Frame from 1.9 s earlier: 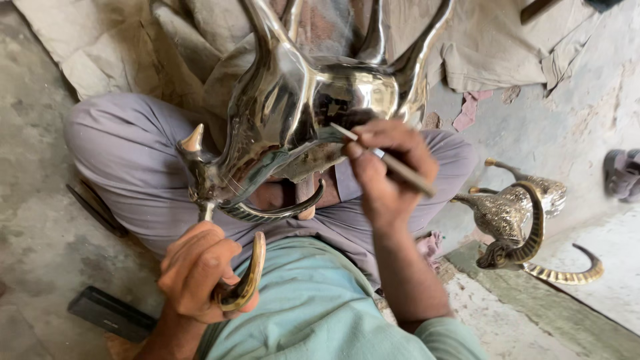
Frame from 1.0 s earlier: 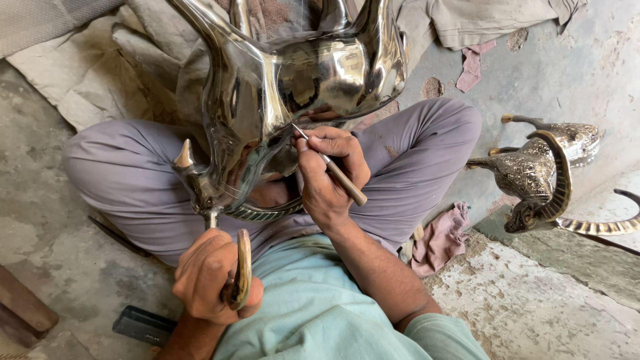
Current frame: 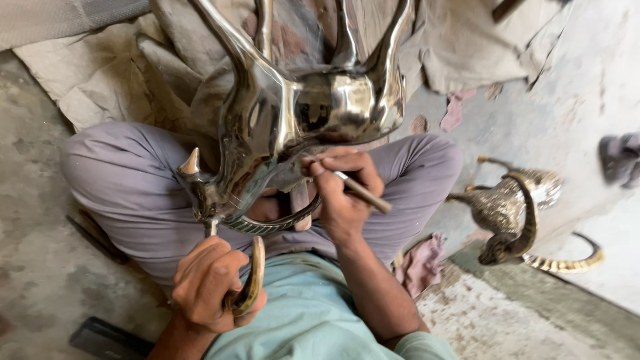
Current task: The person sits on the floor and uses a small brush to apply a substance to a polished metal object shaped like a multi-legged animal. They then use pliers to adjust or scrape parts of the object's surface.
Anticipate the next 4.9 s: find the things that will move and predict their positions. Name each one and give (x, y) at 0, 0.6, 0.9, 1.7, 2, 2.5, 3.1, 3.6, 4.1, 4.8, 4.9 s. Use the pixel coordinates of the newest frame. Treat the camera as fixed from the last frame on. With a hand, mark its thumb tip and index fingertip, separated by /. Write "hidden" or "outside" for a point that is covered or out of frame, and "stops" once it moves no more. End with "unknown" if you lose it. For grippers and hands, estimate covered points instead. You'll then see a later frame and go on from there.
polished metal antelope statue: (285, 112) (261, 106) (259, 101) (268, 102) (271, 101) (273, 107) stops
thin pointed brush-like tool: (352, 185) (344, 116) (340, 112) (338, 127) (344, 139) (348, 150) (348, 112) (337, 123) (335, 138) (340, 149) (342, 151)
left hand: (263, 283)/(241, 257) (240, 302)/(232, 257) (238, 286)/(232, 253) (257, 272)/(236, 254) (258, 272)/(238, 251) (258, 276)/(241, 250) (263, 269)/(240, 253) (263, 271)/(240, 252) (259, 269)/(241, 251) stops
right hand: (321, 162)/(328, 161) (307, 99)/(319, 94) (302, 98)/(312, 94) (304, 125)/(309, 119) (308, 138)/(316, 134) (313, 144)/(318, 141) (309, 95)/(318, 94) (303, 116)/(310, 107) (300, 136)/(307, 129) (301, 152)/(305, 145) (305, 152)/(310, 147)

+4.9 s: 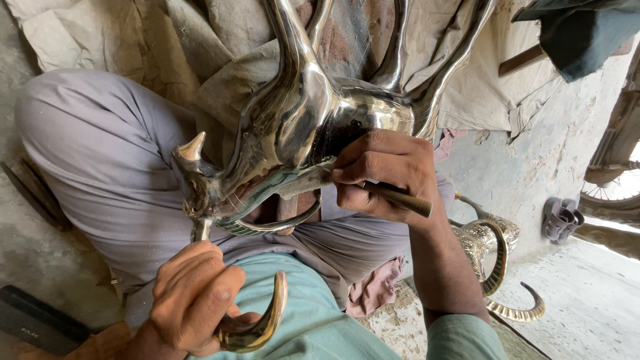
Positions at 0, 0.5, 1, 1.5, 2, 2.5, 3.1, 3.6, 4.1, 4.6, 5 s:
polished metal antelope statue: (312, 120) (324, 127) (317, 126) (313, 128) (316, 132) (318, 132) (319, 136) (310, 129) (302, 126) (292, 125) (300, 126)
thin pointed brush-like tool: (380, 191) (486, 153) (467, 158) (463, 172) (448, 194) (439, 205) (429, 209) (477, 157) (477, 158) (471, 168) (468, 177)
left hand: (258, 304)/(235, 278) (250, 291)/(234, 274) (230, 273)/(231, 275) (222, 282)/(224, 276) (237, 279)/(229, 277) (230, 282)/(226, 280) (244, 298)/(227, 279) (230, 287)/(222, 274) (214, 285)/(214, 268) (206, 280)/(197, 284) (215, 281)/(207, 274)
right hand: (336, 181)/(344, 178) (459, 140)/(463, 135) (438, 139)/(442, 137) (436, 150)/(439, 153) (425, 173)/(430, 177) (412, 184)/(418, 188) (403, 195)/(407, 196) (450, 147)/(455, 145) (449, 146)/(453, 146) (444, 156)/(447, 157) (440, 163)/(443, 165)

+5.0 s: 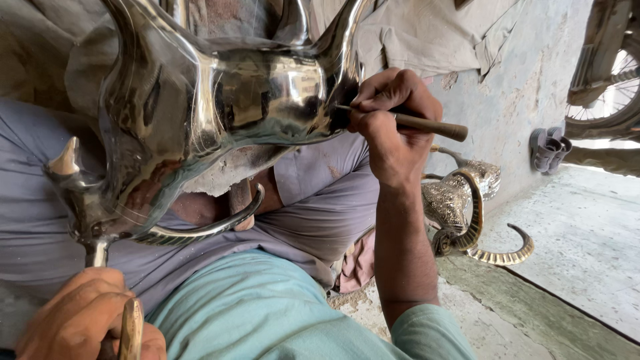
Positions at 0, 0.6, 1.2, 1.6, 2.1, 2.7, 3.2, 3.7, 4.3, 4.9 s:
polished metal antelope statue: (205, 100) (210, 103) (216, 101) (213, 99) (207, 98) (218, 95) (216, 100) stops
thin pointed brush-like tool: (403, 120) (394, 150) (379, 166) (369, 172) (365, 173) (392, 139) (405, 77) (406, 81) (401, 114) (392, 145)
left hand: (135, 299)/(120, 293) (140, 304)/(125, 298) (134, 305)/(130, 292) (140, 308)/(127, 294) (143, 311)/(129, 288) (182, 296)/(168, 270) (167, 302)/(151, 302) (176, 308)/(145, 306) (178, 309)/(154, 293) (164, 309)/(149, 295)
right hand: (369, 111)/(373, 113) (365, 134)/(371, 134) (357, 143)/(366, 149) (351, 147)/(359, 152) (344, 149)/(352, 155) (365, 130)/(376, 129) (370, 65)/(372, 65) (371, 74)/(374, 75) (370, 106)/(373, 107) (365, 128)/(369, 131)

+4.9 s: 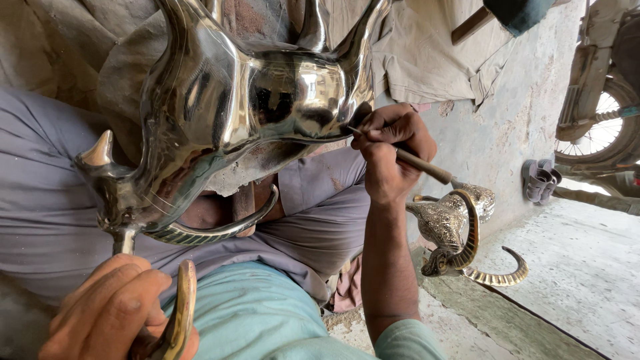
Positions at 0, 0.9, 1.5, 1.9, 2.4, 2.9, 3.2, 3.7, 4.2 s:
polished metal antelope statue: (238, 102) (228, 97) (225, 91) (234, 95) (237, 97) (236, 101) stops
thin pointed brush-like tool: (400, 154) (387, 177) (390, 114) (396, 105) (410, 100) (406, 97) (407, 110) (397, 144) (390, 158)
left hand: (171, 300)/(158, 285) (174, 290)/(145, 258) (178, 252)/(156, 238) (166, 274)/(157, 269) (199, 290)/(166, 270) (190, 285)/(162, 273) (183, 289)/(166, 269) (186, 290)/(164, 279) (187, 300)/(160, 271)
right hand: (375, 137)/(379, 139) (355, 149)/(363, 154) (357, 108)/(362, 96) (366, 96)/(368, 87) (376, 86)/(381, 85) (381, 87)/(382, 87) (379, 101)/(385, 102) (370, 129)/(376, 132) (363, 143)/(369, 147)

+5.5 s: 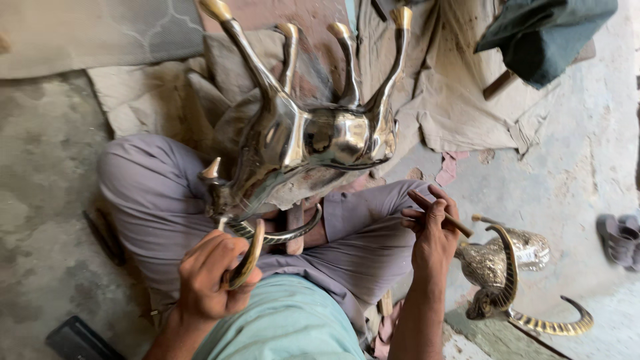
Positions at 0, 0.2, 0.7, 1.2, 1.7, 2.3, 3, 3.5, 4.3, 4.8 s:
polished metal antelope statue: (295, 140) (296, 138) (291, 141) (291, 142) (291, 142) (291, 142) (308, 140) (286, 128) (319, 106) (311, 98)
thin pointed brush-like tool: (440, 213) (448, 231) hidden hidden hidden hidden hidden hidden hidden hidden
dark two-pronged metal pliers: (104, 236) (104, 236) (104, 236) (104, 236) (104, 236) (44, 213) (423, 226) (424, 198) (417, 110) (397, 92)
left hand: (262, 270)/(245, 250) (262, 272)/(246, 246) (242, 300)/(243, 243) (50, 253)/(22, 248) (106, 245)/(77, 243) (82, 234)/(57, 223) (354, 112)/(333, 94) (312, 91)/(291, 75) (374, 112)/(362, 38) (367, 102)/(351, 32)
right hand: (441, 202)/(431, 191) (434, 209)/(421, 190) outside (414, 359)/(384, 291) (397, 267)/(398, 279) (442, 246)/(444, 228) (432, 232)/(416, 214) (430, 202)/(426, 191) (417, 119)/(432, 87) (397, 103)/(405, 69)

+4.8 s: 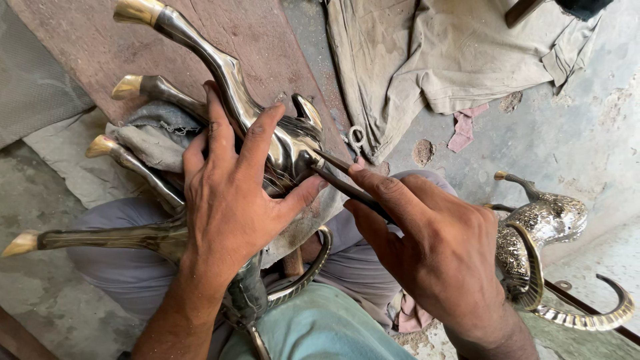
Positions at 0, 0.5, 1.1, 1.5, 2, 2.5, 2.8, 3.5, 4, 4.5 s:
polished metal antelope statue: (255, 190) (276, 195) (273, 196) (280, 194) (272, 189) (276, 187) (274, 185) (275, 183) (276, 188) (264, 187)
dark two-pronged metal pliers: (355, 183) (333, 171) (355, 192) (367, 180) (341, 169) (351, 175) (349, 174) (352, 163) (344, 189) hidden
left hand: (323, 187)/(279, 106) (330, 211)/(280, 104) (326, 217)/(281, 109) (321, 215)/(282, 114) (325, 209)/(275, 109) (324, 182)/(274, 108) (325, 184)/(274, 108) (319, 205)/(268, 106) (317, 219)/(268, 117) (320, 221)/(253, 114)
right hand: (354, 213)/(356, 170) (372, 198)/(370, 182) (367, 205)/(348, 205) (375, 186)/(394, 170) (384, 180)/(334, 168) (375, 206)/(348, 170) (371, 209)/(343, 172) (359, 198)/(331, 151) (333, 184)/(348, 200) (380, 112)/(368, 93)

